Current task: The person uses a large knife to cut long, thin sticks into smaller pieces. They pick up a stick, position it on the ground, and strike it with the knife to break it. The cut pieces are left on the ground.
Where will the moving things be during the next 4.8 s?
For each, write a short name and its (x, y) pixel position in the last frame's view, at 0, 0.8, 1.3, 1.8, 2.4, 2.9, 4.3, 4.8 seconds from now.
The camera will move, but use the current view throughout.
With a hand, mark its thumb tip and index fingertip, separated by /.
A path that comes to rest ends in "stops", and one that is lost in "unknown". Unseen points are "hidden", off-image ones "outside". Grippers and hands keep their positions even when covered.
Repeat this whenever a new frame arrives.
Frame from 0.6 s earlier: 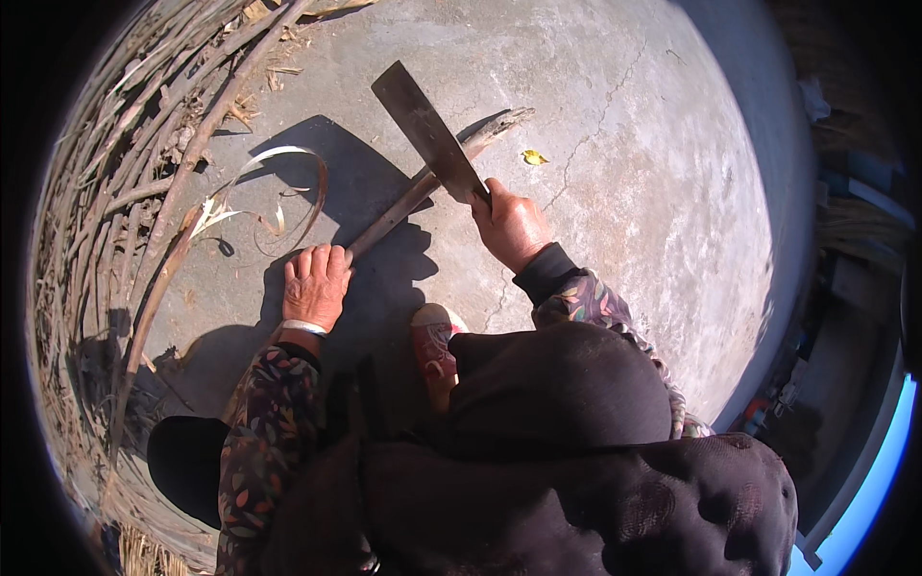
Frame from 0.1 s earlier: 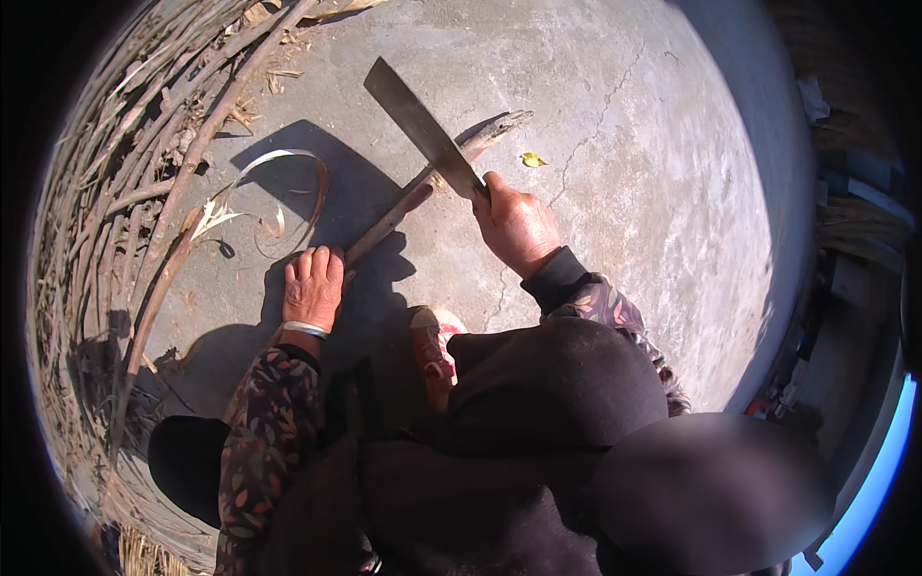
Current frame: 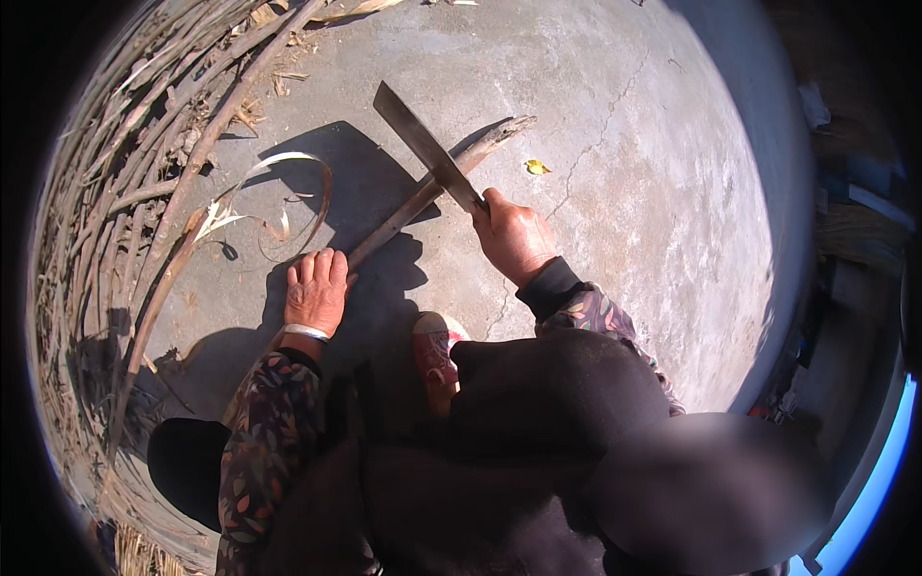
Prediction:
large cleaver knife: (428, 147) (426, 141) (426, 133) (442, 132) (470, 141) (429, 166) (422, 163) (334, 179)
long brown stick with a peeled strip: (351, 259) (350, 261) (344, 261) (315, 277) (324, 289) (303, 289) (193, 346) (153, 363)
short piece of brown stick: (487, 144) (487, 144) (486, 139) (492, 133) (493, 146) (465, 121) hidden (315, 157)
left hand: (341, 273)/(335, 254) (334, 279)/(335, 255) (339, 275)/(333, 252) (328, 286)/(309, 268) (332, 282)/(315, 294) (314, 273)/(293, 287) (263, 287)/(231, 287) (304, 242)/(293, 243)
right hand: (476, 208)/(488, 209) (471, 203)/(485, 201) (468, 184)/(480, 186) (482, 206)/(492, 207) (503, 223)/(512, 222) (477, 222)/(487, 225) (453, 247)/(462, 243) (367, 258)/(365, 204)

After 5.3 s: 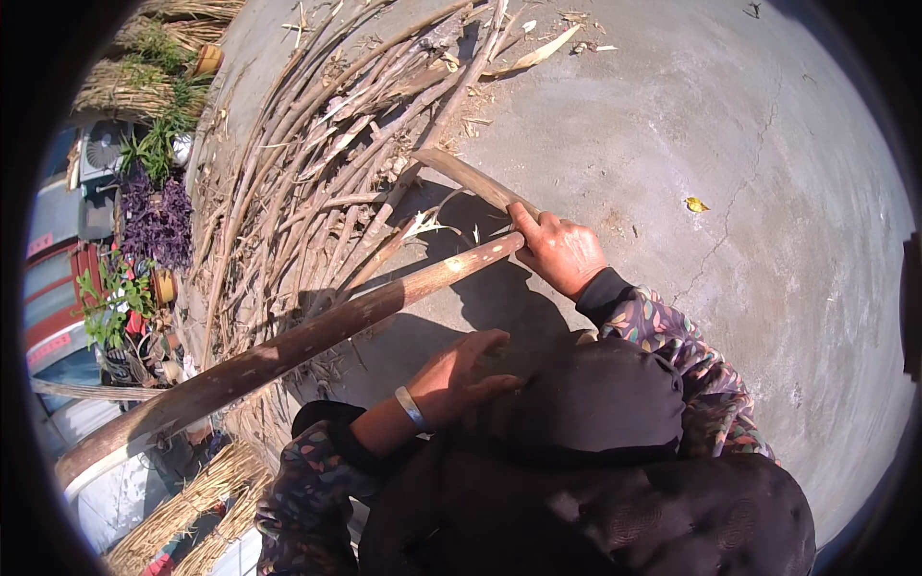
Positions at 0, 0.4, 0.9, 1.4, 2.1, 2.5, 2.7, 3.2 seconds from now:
large cleaver knife: (481, 192) (466, 201) (419, 116) (449, 111) (399, 73) (426, 102) (445, 116) (464, 130)
long brown stick with a peeled strip: (331, 325) (303, 337) (223, 257) (255, 209) (255, 187) (290, 208) (262, 186) (274, 166)
short piece of brown stick: (470, 177) (451, 192) (409, 91) hidden hidden hidden hidden hidden
left hand: (509, 388)/(508, 334) (317, 291)/(347, 309) (189, 224)/(218, 233) (248, 157)/(271, 178) (231, 148)/(252, 173) (269, 171)/(287, 198) (205, 167)/(232, 195) (242, 130)/(266, 159)
right hand: (523, 249)/(519, 212) (535, 243)/(523, 217) (475, 114)/(478, 116) (516, 106)/(515, 105) (473, 123)/(478, 117) (489, 149)/(491, 144) (500, 152)/(502, 149) (501, 163)/(511, 165)

